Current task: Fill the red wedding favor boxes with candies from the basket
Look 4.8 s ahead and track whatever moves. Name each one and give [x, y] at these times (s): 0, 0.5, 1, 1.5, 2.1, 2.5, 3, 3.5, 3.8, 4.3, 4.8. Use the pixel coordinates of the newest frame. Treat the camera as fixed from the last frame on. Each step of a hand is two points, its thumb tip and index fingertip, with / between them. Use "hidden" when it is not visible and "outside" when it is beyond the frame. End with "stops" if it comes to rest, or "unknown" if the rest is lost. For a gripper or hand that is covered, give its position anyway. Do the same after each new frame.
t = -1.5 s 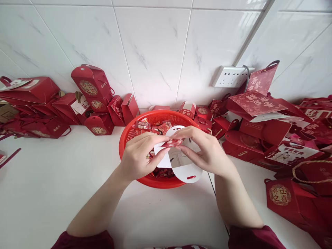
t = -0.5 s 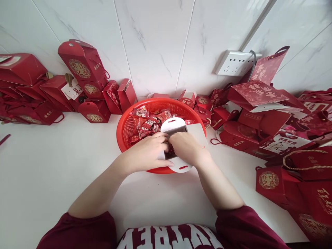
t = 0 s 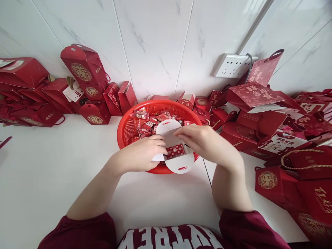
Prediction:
red favor box with gold emblem and slotted flaps: [166, 134] [152, 118] [150, 119] [157, 123] [157, 123] [157, 123] [157, 123] [159, 123] [173, 135] [175, 144] [175, 144]
red candy packet with white pattern: [175, 151] [169, 144] [163, 137] [157, 130] [157, 130] [157, 130] [157, 130] [159, 131] [172, 143] [175, 147] [175, 147]
small red wrapped candy: hidden hidden hidden hidden hidden hidden hidden [177, 147] [205, 136] [170, 130] [169, 132]
right hand: [182, 135]/[175, 139] [196, 124]/[190, 125] [182, 140]/[174, 141] [183, 138]/[172, 136] [178, 131]/[176, 127] [181, 140]/[177, 138] [178, 149]/[179, 148] [183, 154]/[175, 157] [211, 130]/[206, 131] [177, 134]/[173, 127] [173, 139]/[174, 129]

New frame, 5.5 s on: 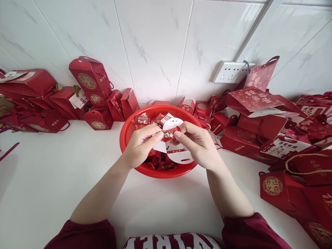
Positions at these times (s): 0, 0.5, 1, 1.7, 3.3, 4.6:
red favor box with gold emblem and slotted flaps: [175, 148] [176, 145] [177, 151] [123, 115] hidden [174, 152]
small red wrapped candy: [170, 133] [184, 130] [177, 148] hidden hidden hidden
red and white wrapped candy: hidden hidden hidden hidden [180, 131] [169, 134]
left hand: [163, 133]/[160, 144] [166, 145]/[164, 140] [165, 137]/[156, 145] [102, 113]/[96, 119] unknown
right hand: [175, 132]/[183, 142] [188, 132]/[193, 136] [184, 134]/[185, 140] [207, 119]/[202, 118] [182, 132]/[179, 131] [179, 137]/[173, 128]

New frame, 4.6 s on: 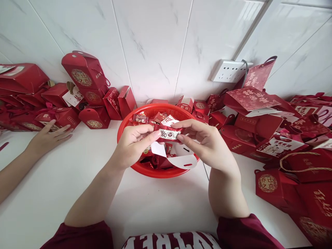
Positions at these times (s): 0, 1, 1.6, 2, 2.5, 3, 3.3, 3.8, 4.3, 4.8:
red favor box with gold emblem and slotted flaps: [174, 152] [174, 154] [168, 152] [173, 152] [175, 149] [174, 149] [174, 150] [174, 150] [155, 128] [158, 127]
red and white wrapped candy: [169, 133] [184, 130] [177, 142] [174, 146] [174, 146] hidden hidden hidden hidden hidden
left hand: [162, 133]/[158, 144] [169, 163]/[173, 142] [169, 163]/[176, 133] [166, 158]/[170, 135] [157, 138]/[161, 132] [167, 144]/[169, 129] [167, 147]/[172, 144] [170, 162]/[173, 144] [156, 137]/[154, 124] [155, 135]/[152, 119]
right hand: [179, 137]/[173, 127] [203, 143]/[199, 144] [177, 151]/[171, 147] [193, 132]/[188, 132] [196, 156]/[186, 147] [185, 149]/[180, 145] [186, 147]/[185, 139] [184, 143]/[182, 145] [163, 131]/[160, 120] [165, 134]/[162, 111]

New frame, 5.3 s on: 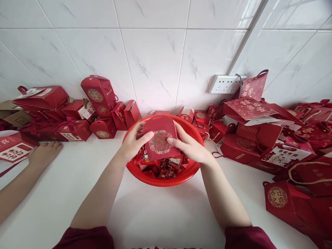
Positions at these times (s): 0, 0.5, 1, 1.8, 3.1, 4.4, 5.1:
red favor box with gold emblem and slotted flaps: [160, 138] [159, 135] [160, 136] [107, 114] [97, 120] [99, 117] [96, 121]
left hand: [153, 132]/[152, 122] [167, 145]/[156, 119] [165, 145]/[158, 119] [109, 120]/[92, 99] [111, 128]/[83, 128] [115, 123]/[98, 115] [170, 170]/[176, 166]
right hand: [168, 139]/[169, 116] [165, 145]/[166, 115] [165, 150]/[162, 126] [175, 143]/[174, 126] [178, 136]/[173, 131] [213, 131]/[213, 126] [200, 134]/[208, 123]

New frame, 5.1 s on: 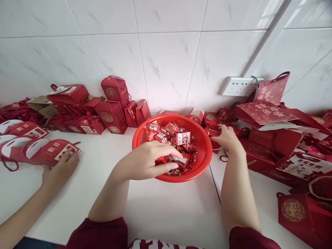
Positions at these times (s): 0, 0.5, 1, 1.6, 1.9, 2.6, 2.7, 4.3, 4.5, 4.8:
red favor box with gold rope handle: [214, 136] [217, 133] [229, 130] [177, 131] [172, 134] [162, 131] [167, 130] [175, 134] [175, 131] [176, 134]
left hand: [176, 164]/[183, 161] [172, 158]/[178, 156] [170, 153]/[175, 151] [179, 143]/[175, 117] [162, 124]/[162, 130] [150, 126]/[153, 132] [153, 126]/[158, 125] [167, 130]/[159, 141] [163, 130]/[152, 143] [163, 132]/[154, 144]
right hand: [209, 135]/[218, 125] [214, 133]/[216, 124] [223, 125]/[235, 120] [184, 133]/[184, 118] [184, 152]/[182, 117] [201, 124]/[192, 123] [192, 131]/[187, 131] [195, 127]/[192, 129] [196, 121]/[200, 120] [188, 132]/[197, 138]

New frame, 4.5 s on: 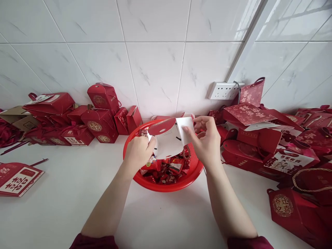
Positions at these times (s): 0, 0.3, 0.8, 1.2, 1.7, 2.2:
red favor box with gold rope handle: [167, 138] [168, 142] [173, 142] [180, 138] [174, 148] [182, 151]
left hand: [155, 138]/[145, 152] [156, 140]/[146, 153] [164, 146]/[159, 136] [166, 153]/[173, 140] [164, 158]/[158, 166] [162, 161]/[161, 170]
right hand: [187, 128]/[191, 126] [181, 138]/[190, 144] [186, 134]/[192, 142] [194, 131]/[203, 145] [186, 146]/[184, 146] [188, 143]/[181, 131]

